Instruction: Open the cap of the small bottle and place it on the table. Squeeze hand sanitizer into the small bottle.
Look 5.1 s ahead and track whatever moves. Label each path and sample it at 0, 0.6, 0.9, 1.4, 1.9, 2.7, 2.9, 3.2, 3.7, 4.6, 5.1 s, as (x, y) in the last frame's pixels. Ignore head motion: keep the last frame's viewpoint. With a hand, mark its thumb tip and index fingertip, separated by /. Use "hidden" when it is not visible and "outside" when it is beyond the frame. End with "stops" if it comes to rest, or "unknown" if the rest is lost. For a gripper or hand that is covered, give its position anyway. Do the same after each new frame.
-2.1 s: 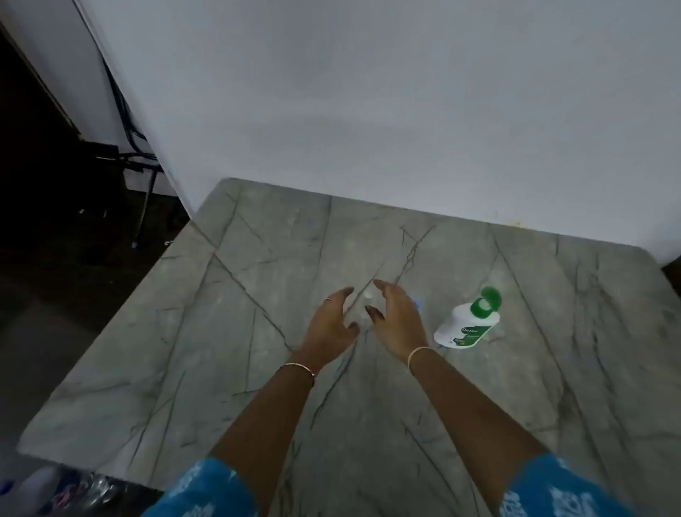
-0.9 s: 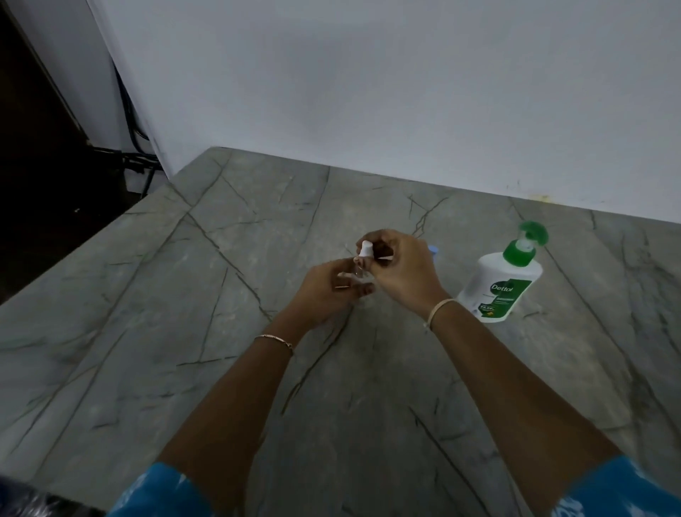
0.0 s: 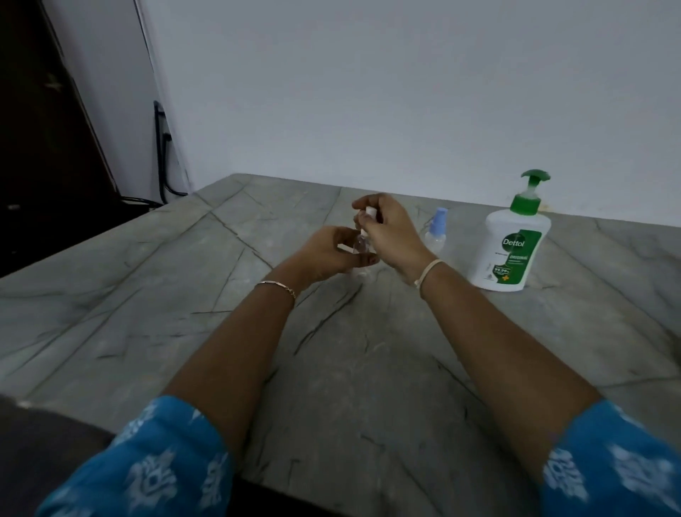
small clear plastic bottle: (365, 250) (369, 264) (369, 259) (368, 262) (365, 262) (370, 261) (375, 261) (374, 259) (378, 260) (392, 264) (404, 267)
white spray cap with tube: (370, 216) (374, 222) (376, 225) (374, 226) (374, 226) (423, 174) (490, 192) (470, 266) (438, 279) (448, 286) (448, 286)
left hand: (378, 257)/(369, 248) (375, 269)/(375, 262) (379, 270)/(377, 257) (377, 274)/(377, 259) (380, 271)/(378, 258) (382, 269)/(380, 254) (387, 271)/(383, 255) (384, 277)/(379, 253) (390, 281)/(384, 253) (408, 287)/(397, 254) (420, 292)/(408, 256)
right hand: (362, 211)/(354, 206) (370, 177)/(373, 208) (349, 232)/(363, 225) (370, 240)/(383, 231) (359, 241)/(372, 225) (408, 182)/(415, 158) (468, 194)/(483, 184) (454, 272)/(470, 263) (429, 280)/(439, 271) (516, 266)/(523, 265) (496, 213)/(529, 190)

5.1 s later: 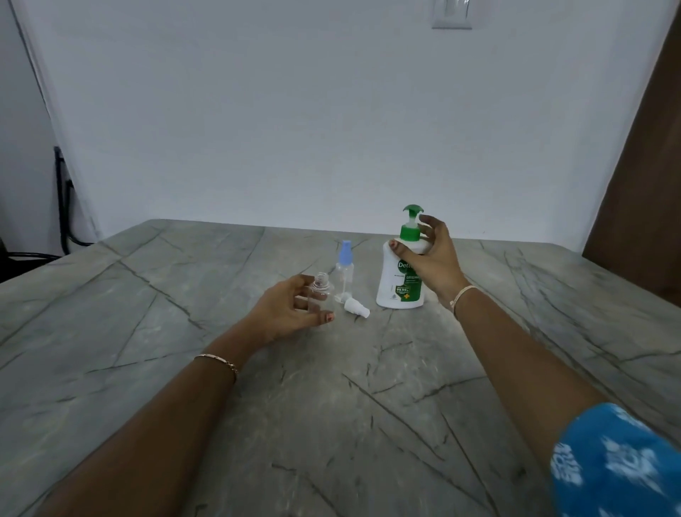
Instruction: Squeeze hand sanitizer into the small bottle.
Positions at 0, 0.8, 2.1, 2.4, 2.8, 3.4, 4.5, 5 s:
small clear plastic bottle: (318, 296) (333, 303) (339, 307) stops
white and green Dettol pump bottle: (403, 270) (416, 278) (411, 322) (402, 322) (397, 325) stops
left hand: (333, 318)/(323, 286) (343, 327)/(336, 293) (348, 320)/(339, 281) (346, 320)/(340, 287) (347, 309)/(339, 284) (346, 312)/(340, 286) (349, 322)/(341, 284) (351, 324)/(341, 285)
right hand: (391, 242)/(415, 222) (405, 268)/(408, 240) (375, 320)/(347, 257) (369, 319)/(343, 260) (359, 319)/(347, 268) stops

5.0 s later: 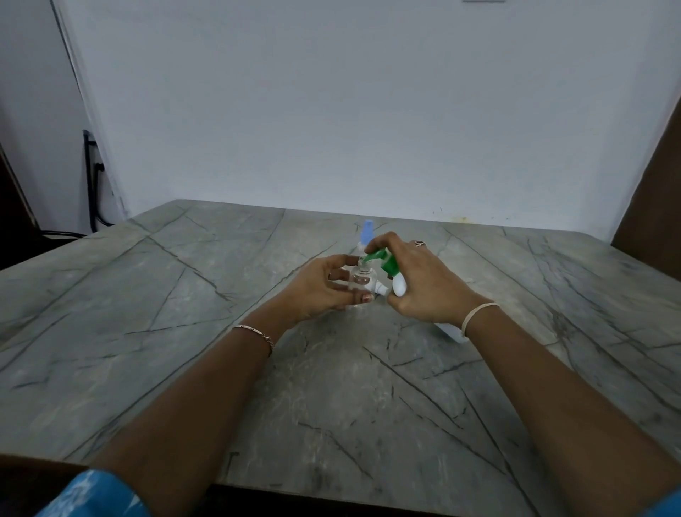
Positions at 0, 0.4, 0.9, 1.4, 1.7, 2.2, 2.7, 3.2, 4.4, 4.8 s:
right hand: (381, 292)/(368, 248) (387, 294)/(366, 247) (379, 294)/(361, 240) (380, 294)/(364, 245) (381, 290)/(368, 250) (379, 292)/(356, 234) (377, 290)/(365, 249) stops

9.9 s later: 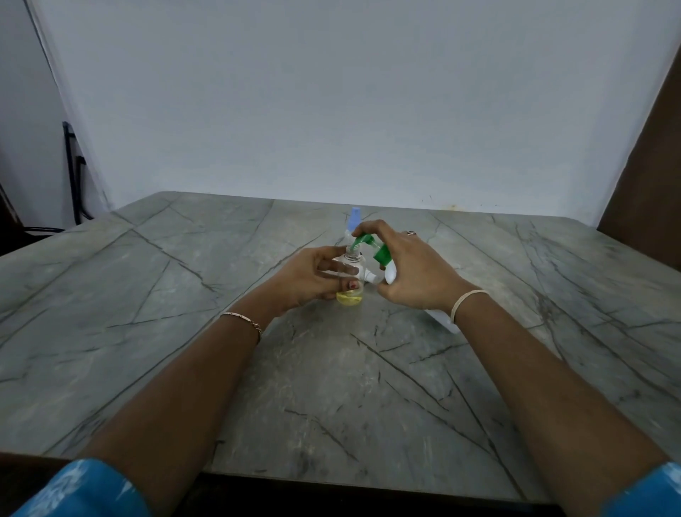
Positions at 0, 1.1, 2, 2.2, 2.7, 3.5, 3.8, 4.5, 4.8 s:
left hand: (358, 285)/(352, 253) (360, 265)/(359, 251) stops

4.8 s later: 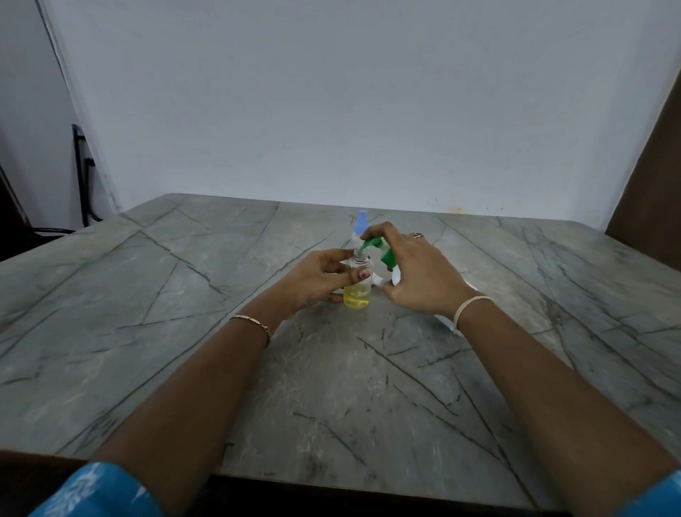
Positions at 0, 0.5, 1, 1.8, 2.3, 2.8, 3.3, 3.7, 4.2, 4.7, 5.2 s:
left hand: (366, 270)/(365, 253) (366, 269)/(366, 254) (367, 270)/(367, 254) (366, 272)/(365, 255) (364, 307)/(357, 254) stops

